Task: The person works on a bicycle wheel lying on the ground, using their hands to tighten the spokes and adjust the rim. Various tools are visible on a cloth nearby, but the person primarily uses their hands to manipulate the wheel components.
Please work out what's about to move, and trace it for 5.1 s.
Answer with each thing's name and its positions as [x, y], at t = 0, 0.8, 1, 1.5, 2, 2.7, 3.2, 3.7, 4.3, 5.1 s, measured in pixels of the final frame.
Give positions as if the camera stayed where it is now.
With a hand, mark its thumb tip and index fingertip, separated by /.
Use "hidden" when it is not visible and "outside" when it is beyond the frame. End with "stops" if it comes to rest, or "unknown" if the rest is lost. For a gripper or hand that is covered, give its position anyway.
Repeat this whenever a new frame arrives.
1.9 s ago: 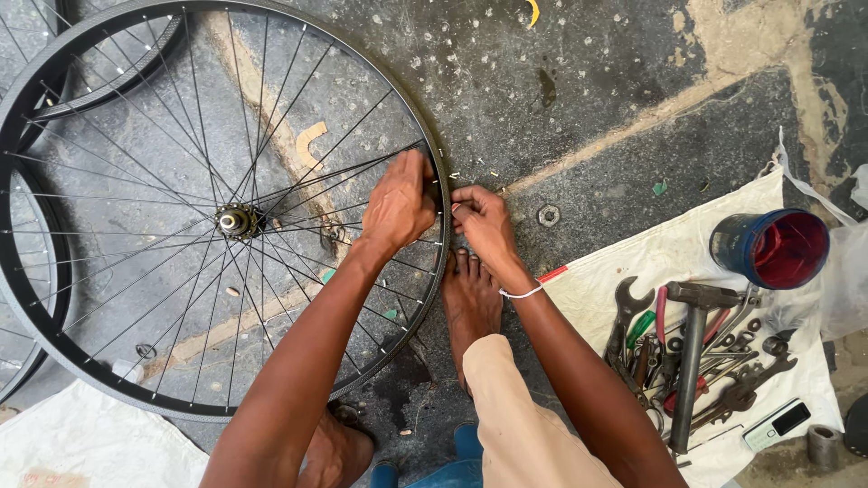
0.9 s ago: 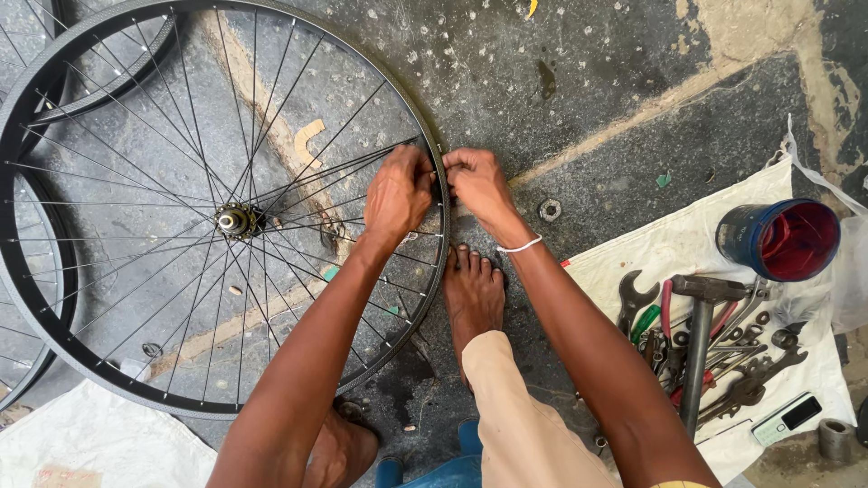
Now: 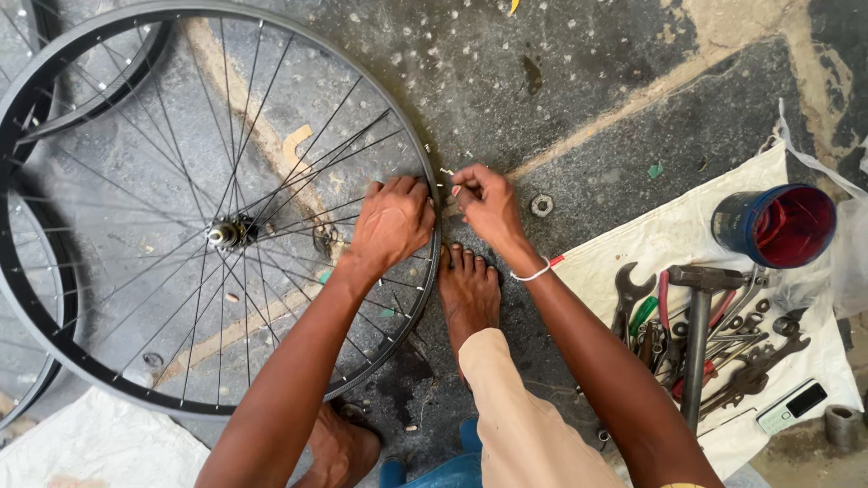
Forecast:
left hand: [429, 200]/[425, 192] [425, 192]/[424, 192] [425, 193]/[422, 190] [426, 185]/[420, 176] [428, 183]/[425, 182] [420, 184]/[422, 176] [426, 189]/[424, 183] [423, 195]/[422, 191] [426, 183]/[423, 182] [431, 211]/[428, 208]
right hand: [461, 193]/[457, 184] [452, 196]/[443, 185] [451, 192]/[443, 182] [450, 190]/[441, 175] [446, 189]/[436, 179] [453, 183]/[443, 176] [453, 192]/[441, 176] [452, 193]/[438, 180] [450, 190]/[439, 184] [454, 221]/[445, 214]

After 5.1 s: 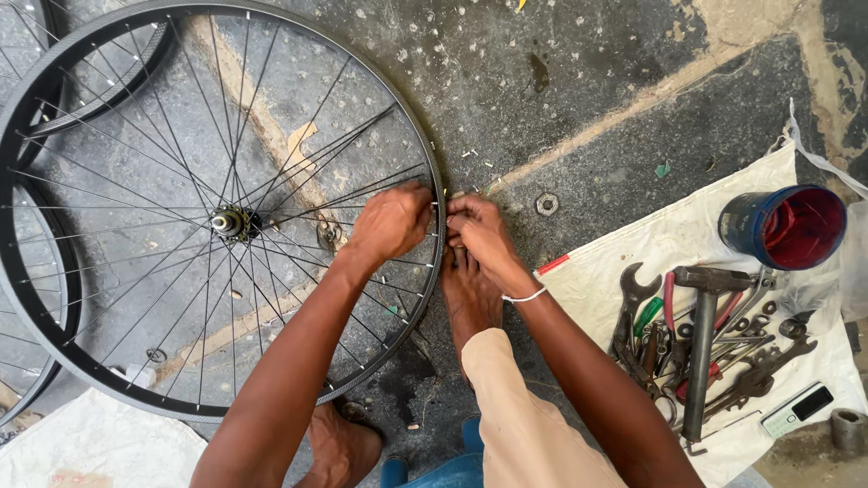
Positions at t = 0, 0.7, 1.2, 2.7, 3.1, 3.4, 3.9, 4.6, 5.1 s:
black spoked bicycle wheel: [232, 222] [226, 229] [211, 234] [208, 243] [213, 240] [224, 233] [236, 228] [227, 233] [222, 237]
left hand: [428, 209]/[425, 206] [414, 177]/[416, 176] [401, 175]/[401, 177] [402, 194]/[400, 192] [405, 195]/[403, 193] [417, 192]/[417, 189] [425, 198]/[418, 191] [412, 195]/[417, 197] [409, 196]/[411, 196]
right hand: [452, 218]/[443, 212] [455, 233]/[447, 219] [444, 224]/[436, 222] [403, 289]/[379, 276] [446, 253]/[426, 235] [468, 176]/[469, 171] [437, 219]/[441, 211] [455, 225]/[452, 208] [405, 201]/[389, 183]

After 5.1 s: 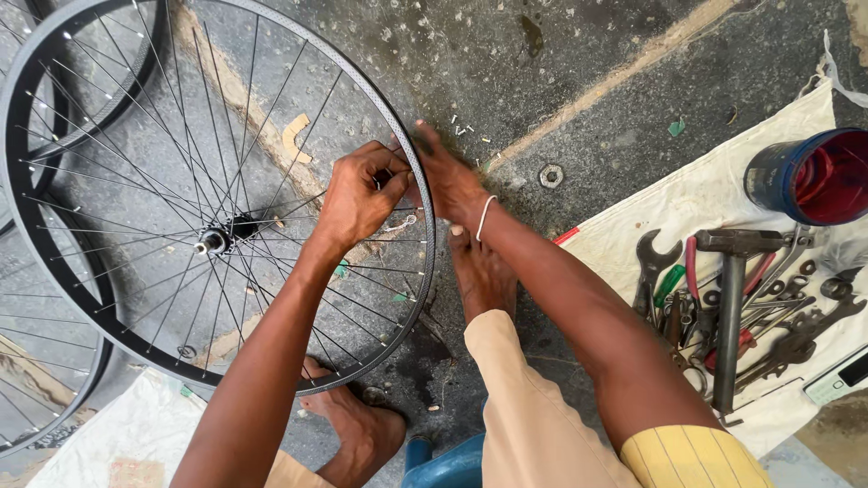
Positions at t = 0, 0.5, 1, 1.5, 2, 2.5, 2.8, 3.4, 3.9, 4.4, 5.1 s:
black spoked bicycle wheel: [218, 237] [228, 228] stops
left hand: [400, 180]/[403, 180] [410, 170]/[410, 168] [417, 154]/[411, 153] [409, 164]/[406, 145] [407, 152]/[406, 148] [404, 159]/[409, 153] [407, 154]/[414, 150] [415, 152]/[411, 145] [412, 166]/[408, 152] [407, 161]/[407, 155] [413, 152]/[409, 150]
right hand: [402, 185]/[385, 169] [456, 126]/[451, 114] [430, 205]/[446, 201] [432, 203]/[446, 204] [430, 201]/[444, 203] [432, 204]/[444, 205] [433, 201]/[446, 205] [433, 191]/[442, 187] [431, 190]/[435, 175] [429, 185]/[432, 168] [433, 179]/[435, 161]

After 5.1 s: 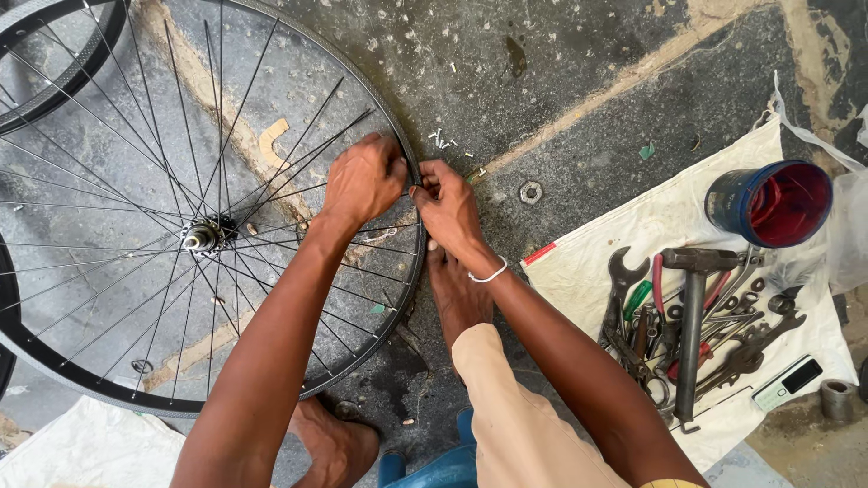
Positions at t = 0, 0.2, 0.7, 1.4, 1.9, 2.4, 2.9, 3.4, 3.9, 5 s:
left hand: [397, 163]/[393, 161] [393, 165]/[390, 161] [391, 166]/[389, 163] [392, 167]/[389, 161] [398, 162]/[396, 162] [395, 163]/[393, 165] [387, 152]/[386, 146] [407, 197]/[400, 194] [396, 165]/[392, 164] [396, 174]/[390, 169]
right hand: [415, 190]/[418, 172] [414, 189]/[418, 173] [412, 190]/[415, 173] [415, 190]/[417, 174] [414, 191]/[415, 177] [416, 190]/[418, 175] [412, 196]/[420, 186] [426, 217]/[428, 211] [414, 206]/[419, 197] [416, 210]/[421, 200]

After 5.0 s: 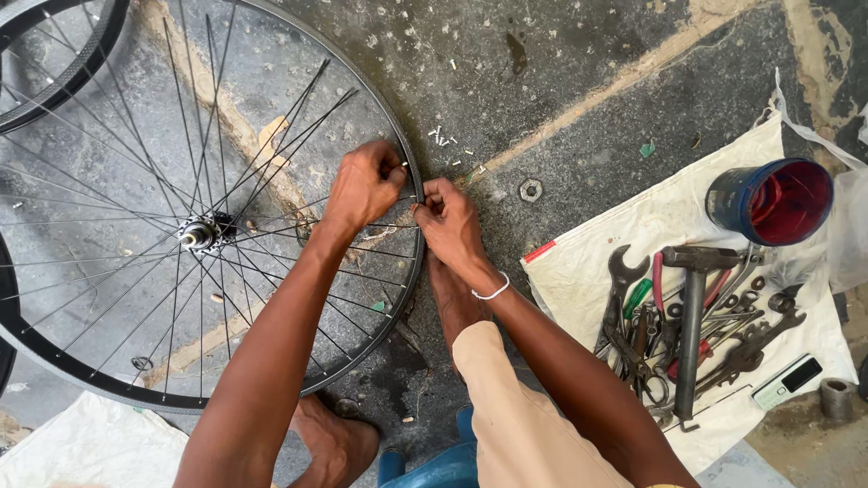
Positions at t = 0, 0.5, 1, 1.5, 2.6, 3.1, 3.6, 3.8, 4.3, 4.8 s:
left hand: [395, 172]/[389, 167] [392, 170]/[399, 170] [372, 147]/[376, 135] [395, 180]/[391, 180] [399, 179]/[395, 171] [396, 177]/[395, 176] [393, 180]/[391, 178] [399, 180]/[397, 178] [397, 179]/[396, 174] [390, 161]/[395, 155]
right hand: [416, 208]/[420, 198] [417, 209]/[422, 197] [418, 221]/[425, 205] [413, 207]/[417, 195] [416, 200]/[420, 185] [414, 199]/[417, 185] [415, 198]/[419, 184] [416, 197]/[420, 184] [416, 199]/[419, 188] [410, 220]/[425, 216]

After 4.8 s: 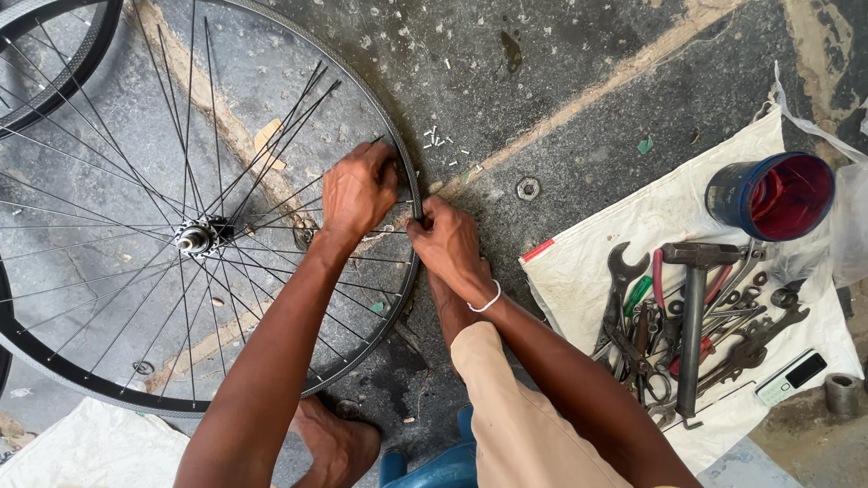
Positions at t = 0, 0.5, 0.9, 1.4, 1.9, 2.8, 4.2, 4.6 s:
left hand: [386, 162]/[391, 156] [398, 187]/[399, 185] [386, 187]/[388, 161] [393, 186]/[391, 187] [388, 181]/[395, 178] [397, 175]/[398, 171] [394, 175]/[394, 172] [399, 187]/[391, 179]
right hand: [408, 221]/[422, 217] [412, 210]/[415, 200] [410, 202]/[415, 193] [408, 202]/[414, 193] [411, 227]/[421, 221] [413, 226]/[423, 222] [412, 225]/[421, 220] [412, 217]/[419, 209]

